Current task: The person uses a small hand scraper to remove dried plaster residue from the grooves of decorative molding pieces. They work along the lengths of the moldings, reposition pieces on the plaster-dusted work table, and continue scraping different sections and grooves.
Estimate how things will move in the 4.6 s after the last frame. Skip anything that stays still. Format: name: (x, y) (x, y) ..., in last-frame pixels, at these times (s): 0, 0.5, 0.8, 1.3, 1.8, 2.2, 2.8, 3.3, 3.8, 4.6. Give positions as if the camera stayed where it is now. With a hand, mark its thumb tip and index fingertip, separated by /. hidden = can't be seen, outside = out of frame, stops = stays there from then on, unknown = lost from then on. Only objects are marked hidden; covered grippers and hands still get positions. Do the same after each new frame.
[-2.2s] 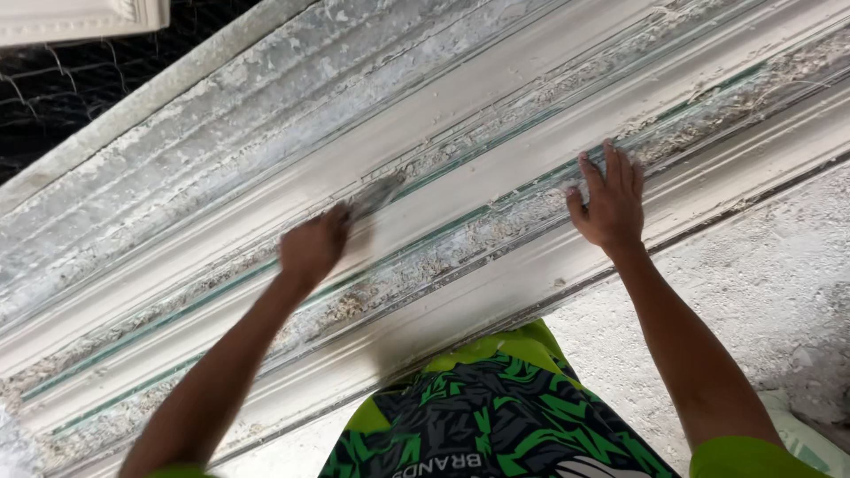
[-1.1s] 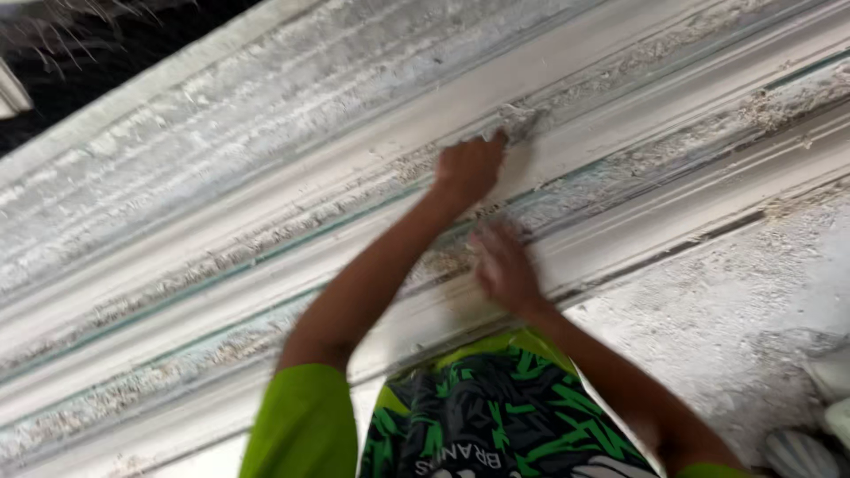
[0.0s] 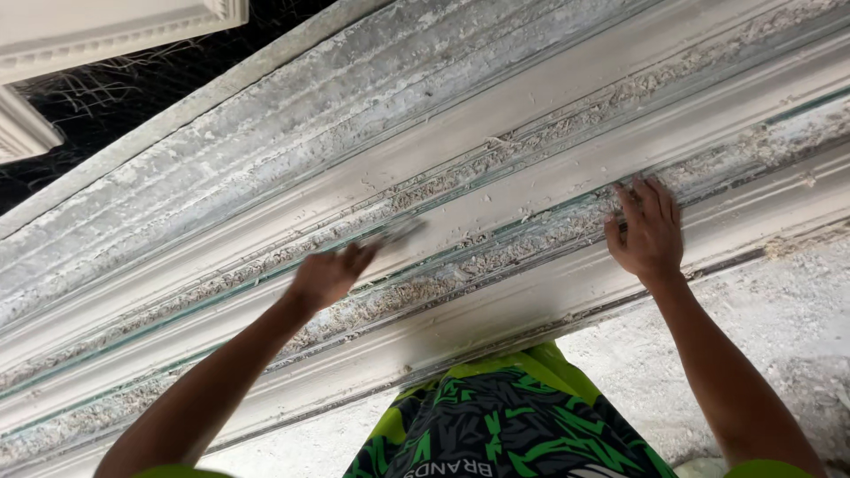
small metal hand scraper: (385, 240) (464, 185) (395, 212) (361, 225) (636, 104) (443, 181) (587, 137) (589, 151) (627, 130) (711, 92)
left hand: (361, 260)/(385, 237) (457, 202)/(468, 181) (383, 228)/(377, 206) (356, 244)/(358, 212) (603, 128)/(620, 86) (438, 197)/(428, 183) (559, 162)/(572, 145) (566, 172)/(579, 151) (584, 159)/(613, 138) (664, 121)/(682, 99)
right hand: (611, 216)/(619, 188) (621, 212)/(625, 184) (617, 212)/(621, 183) (612, 210)/(618, 184) (597, 218)/(599, 192) (757, 138)/(779, 100) (749, 152)/(771, 111) (742, 160)/(771, 113) (738, 158)/(768, 114) (747, 154)/(773, 110)

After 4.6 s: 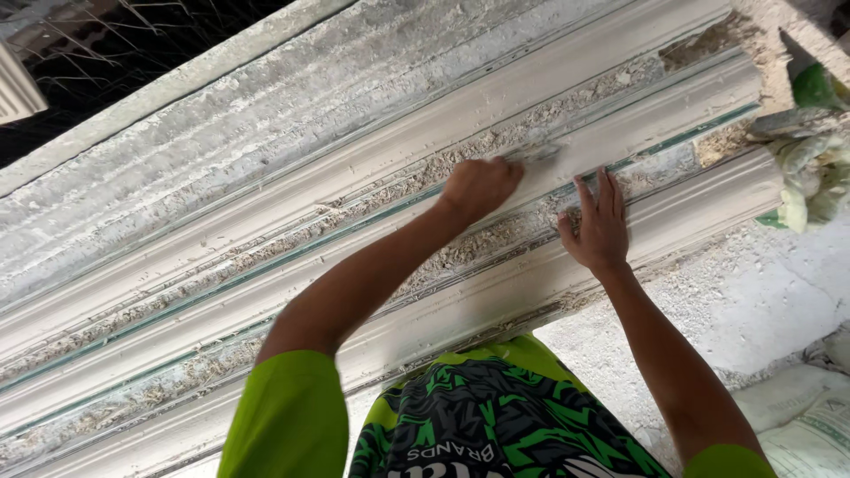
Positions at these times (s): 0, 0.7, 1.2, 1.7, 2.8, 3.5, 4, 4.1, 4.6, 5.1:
small metal hand scraper: (529, 159) (524, 150) (417, 189) (499, 151) (524, 159) (488, 171) (580, 129) (566, 139) (615, 115) (668, 95)
left hand: (494, 183)/(508, 164) (513, 155)/(516, 125) (409, 207)/(404, 193) (487, 170)/(487, 142) (496, 179)/(513, 159) (470, 188)/(485, 167) (558, 145)/(565, 131) (547, 153)/(552, 135) (585, 133)/(601, 112) (634, 122)/(638, 96)
right hand: (564, 213)/(579, 176) (568, 203)/(580, 167) (563, 204)/(578, 173) (567, 201)/(578, 174) (680, 138)/(723, 97) (671, 140)/(712, 102) (662, 145)/(711, 104) stops

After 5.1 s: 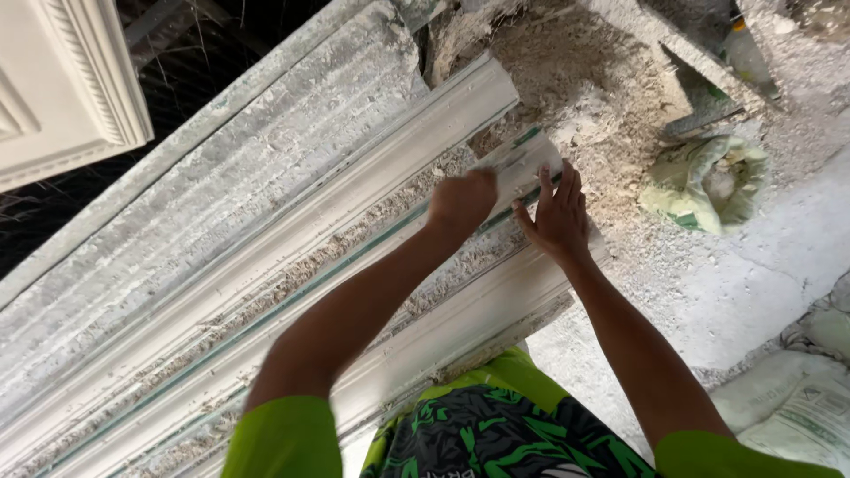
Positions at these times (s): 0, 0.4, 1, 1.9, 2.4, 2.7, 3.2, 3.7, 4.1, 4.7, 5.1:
small metal hand scraper: (502, 165) (445, 190) (522, 145) outside outside outside outside outside outside outside outside
left hand: (478, 193)/(477, 170) (428, 208)/(422, 199) (518, 167)/(512, 146) outside outside outside outside outside outside outside outside
right hand: (515, 202)/(547, 162) (517, 204)/(548, 163) (519, 195)/(550, 152) (276, 441)/(268, 438) outside outside outside outside outside outside outside

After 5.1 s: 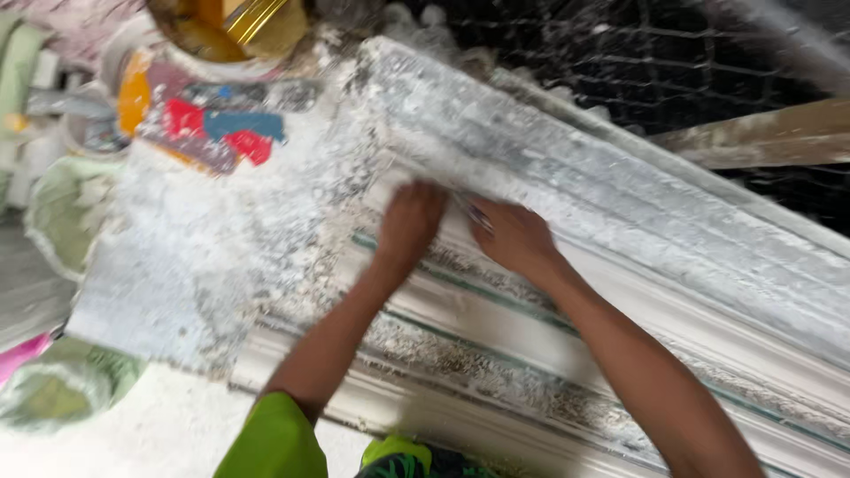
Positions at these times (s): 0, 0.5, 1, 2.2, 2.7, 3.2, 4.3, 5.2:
small metal hand scraper: (461, 202) (509, 228) (502, 211) (489, 192) (441, 176) (399, 154) (394, 156) (454, 169)
left hand: (427, 203)/(438, 195) (485, 220)/(485, 206) (440, 204)/(431, 170) (421, 218)/(413, 184) (421, 220)/(414, 183) (424, 223)/(413, 185) (414, 220)/(409, 184) (443, 180)/(440, 162)
right hand: (468, 225)/(463, 198) (518, 247)/(516, 220) (500, 228)/(493, 221) (490, 211)/(490, 199) (441, 196)/(442, 179) (399, 164)/(398, 158) (410, 183)/(418, 153) (682, 359)/(711, 349)

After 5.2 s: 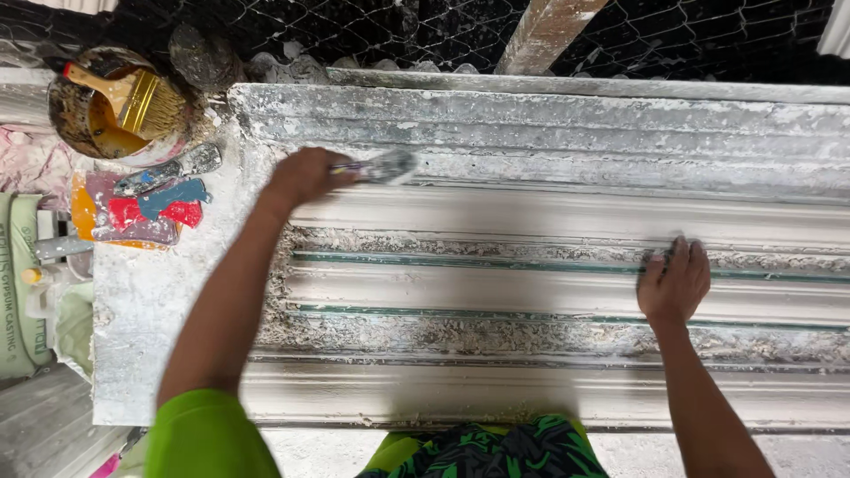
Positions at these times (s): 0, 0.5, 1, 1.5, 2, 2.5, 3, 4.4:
small metal hand scraper: (368, 169) (377, 172) (520, 186) (441, 187) (486, 190) (435, 189) (456, 247) (456, 206)
left hand: (359, 181)/(356, 168) (368, 180)/(362, 166) (504, 196)/(508, 180) (400, 196)/(430, 185) (451, 194)/(465, 182) (393, 201)/(432, 189) (449, 272)/(440, 247) (447, 228)/(437, 203)
right hand: (656, 257)/(681, 238) (653, 263)/(678, 241) (654, 268)/(675, 244) (648, 267)/(669, 245) (647, 264)/(666, 242) (645, 262)/(662, 242) (638, 249)/(655, 227) (692, 253)/(703, 232)

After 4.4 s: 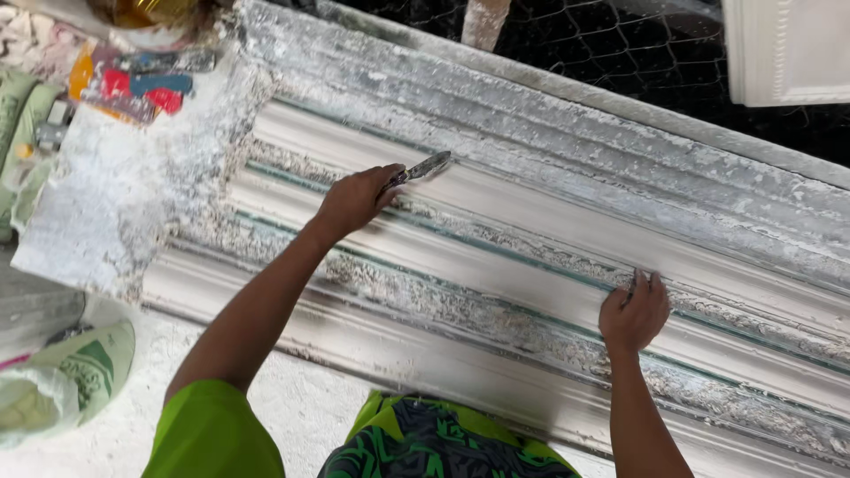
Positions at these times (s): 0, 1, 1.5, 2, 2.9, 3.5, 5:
small metal hand scraper: (412, 174) (416, 150) (424, 164) (458, 173) (517, 190) (479, 161) (658, 230)
left hand: (397, 190)/(397, 168) (403, 155)/(408, 144) (395, 161)/(417, 154) (472, 176)/(472, 180) (502, 191)/(514, 189) (472, 158)/(474, 155) (640, 229)/(653, 226)
right hand: (622, 288)/(637, 271) (625, 310)/(634, 290) (624, 309)/(635, 288) (624, 306)/(639, 285) (619, 311)/(635, 287) (620, 305)/(635, 283) (614, 301)/(633, 281)

